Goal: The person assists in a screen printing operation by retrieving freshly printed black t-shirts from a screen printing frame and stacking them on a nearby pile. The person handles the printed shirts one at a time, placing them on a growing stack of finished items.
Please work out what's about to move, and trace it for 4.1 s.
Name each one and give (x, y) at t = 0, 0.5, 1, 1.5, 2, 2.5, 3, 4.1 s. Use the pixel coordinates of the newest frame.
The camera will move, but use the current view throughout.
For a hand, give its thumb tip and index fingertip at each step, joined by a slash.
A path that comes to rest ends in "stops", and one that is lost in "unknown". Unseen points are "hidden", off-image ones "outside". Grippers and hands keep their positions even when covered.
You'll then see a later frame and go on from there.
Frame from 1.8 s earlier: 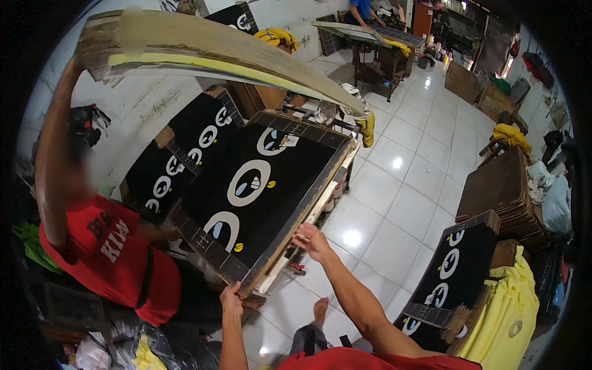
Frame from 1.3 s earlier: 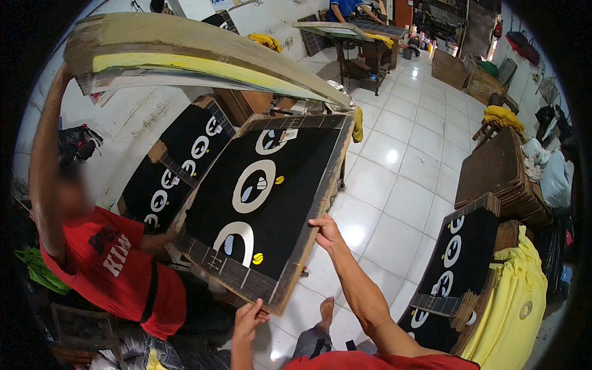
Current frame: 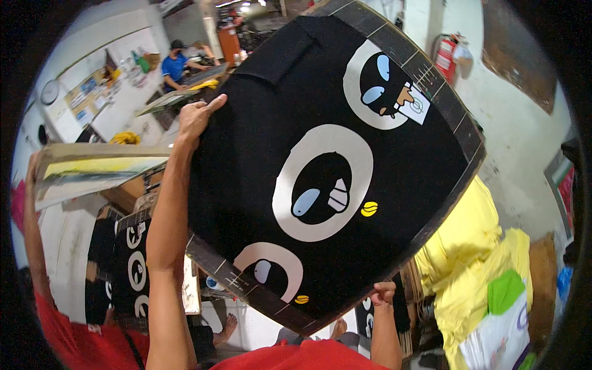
black printed t-shirt on board: (324, 180) (330, 265) (330, 262) (355, 282) (371, 280) (374, 276) (376, 273) (373, 260)
left hand: (224, 96)/(212, 117) (343, 226)/(319, 208) (351, 273)/(347, 257) (295, 329)/(291, 322) (283, 341)/(278, 338) (277, 345)/(273, 345) (281, 340)/(277, 340) (280, 329)/(278, 330)
right hand: (376, 285)/(376, 265) (354, 327)/(354, 323) (360, 284)/(364, 280) (362, 288)/(365, 286) (380, 294)/(383, 290) (384, 291)/(387, 288) (388, 287)/(389, 285) (373, 326)/(374, 326)

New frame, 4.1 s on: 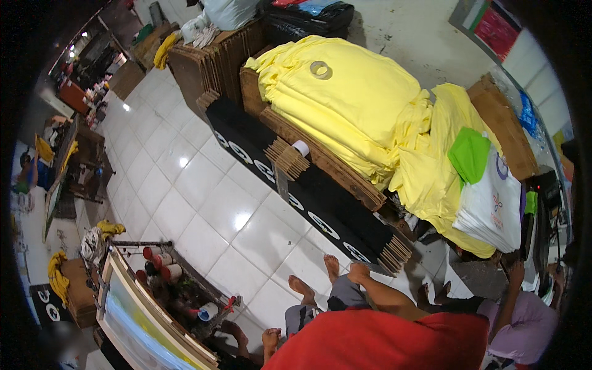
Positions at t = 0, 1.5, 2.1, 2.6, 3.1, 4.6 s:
left hand: (280, 329)/(279, 330) (282, 306)/(284, 309) (272, 305)/(275, 309) (263, 305)/(266, 308) (263, 303)/(267, 306) (273, 310)/(277, 312)
right hand: (351, 273)/(353, 271) (334, 221)/(333, 223) (317, 228)/(319, 230) (295, 218)/(296, 221) (300, 220)/(303, 223) (286, 218)/(287, 221)

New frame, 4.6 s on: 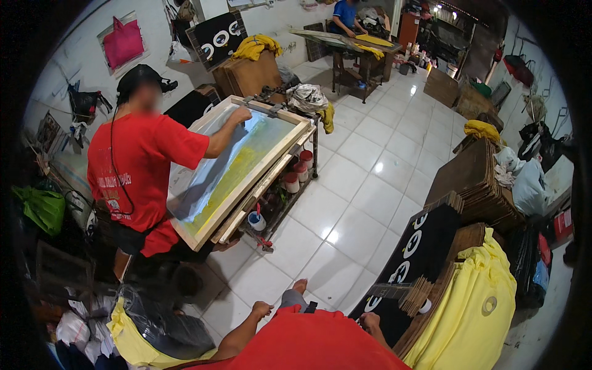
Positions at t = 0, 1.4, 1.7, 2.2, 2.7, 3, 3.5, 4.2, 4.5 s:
black printed t-shirt on board: hidden hidden hidden (224, 157) (222, 151) (217, 141) (123, 156) stops
left hand: (274, 307)/(271, 310) (278, 302)/(276, 305) (277, 299)/(275, 303) (239, 256)/(237, 256) (204, 231)/(206, 235) (198, 227)/(198, 230) (248, 279)/(247, 283) (290, 298)/(287, 303) (292, 299)/(288, 302)
right hand: (364, 316)/(362, 317) (365, 317)/(363, 318) (365, 314)/(363, 317) (352, 297)/(351, 295) (278, 211)/(279, 210) (258, 185)/(259, 186) (328, 251)/(328, 251) (356, 329)/(359, 332) (366, 314)/(363, 315)

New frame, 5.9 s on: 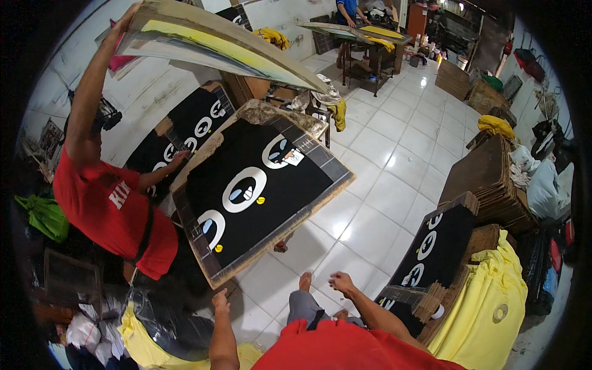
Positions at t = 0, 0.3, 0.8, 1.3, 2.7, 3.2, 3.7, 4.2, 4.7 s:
black printed t-shirt on board: (246, 191) (242, 178) (244, 174) (186, 173) (219, 153) (177, 143) (179, 149) (173, 148) (187, 150)
left hand: (226, 291)/(224, 292) (214, 278)/(216, 280) (195, 270)/(195, 273) (172, 139)/(175, 137) (202, 76)/(205, 75) (176, 142)/(170, 118) (174, 146)/(170, 123) (182, 150)/(178, 126) (194, 153)/(193, 129)
right hand: (330, 280)/(330, 277) (293, 228)/(295, 226) (305, 229)/(303, 224) (237, 280)/(237, 275) (202, 237)/(212, 234) (179, 222)/(196, 218) (199, 223)/(206, 222) (180, 200)/(184, 200) (179, 187)/(191, 184)

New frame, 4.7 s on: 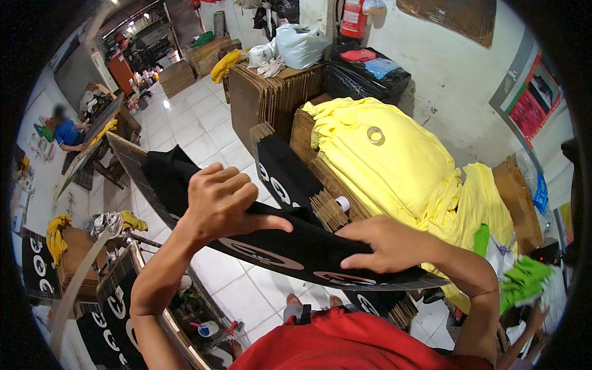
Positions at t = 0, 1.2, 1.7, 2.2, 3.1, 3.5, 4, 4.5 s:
black printed t-shirt on board: (266, 245) (304, 247) (285, 206) (280, 190) stops
left hand: (284, 226)/(235, 209) (264, 335)/(259, 338) (263, 321)/(264, 324) (267, 325)/(269, 328) (256, 309)/(257, 313) (241, 319)/(242, 321) (269, 335)/(270, 337) (277, 360)/(280, 361)
right hand: (348, 264)/(341, 243) (312, 235)/(313, 230) (292, 195)/(296, 188) (284, 182)/(288, 178) (292, 200)/(298, 194) (316, 265)/(322, 264) (315, 256)/(315, 257) (372, 292)/(375, 290)

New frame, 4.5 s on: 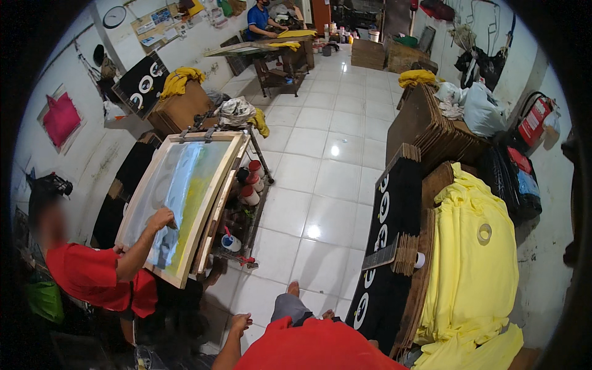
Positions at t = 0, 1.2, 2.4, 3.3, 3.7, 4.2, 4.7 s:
black printed t-shirt on board: hidden hidden hidden (188, 212) (172, 197) (165, 190) (208, 207)
left hand: (250, 314)/(250, 317) (239, 309)/(239, 312) (240, 311)/(239, 314) (214, 292)/(215, 292) (184, 268)/(184, 272) (176, 263)/(174, 265) (156, 266)/(152, 264)
right hand: (362, 345)/(365, 347) (347, 303)/(346, 304) (341, 305)/(340, 307) (330, 289)/(330, 287) (297, 277)/(298, 277) (200, 205)/(200, 204) (265, 257)/(263, 248)

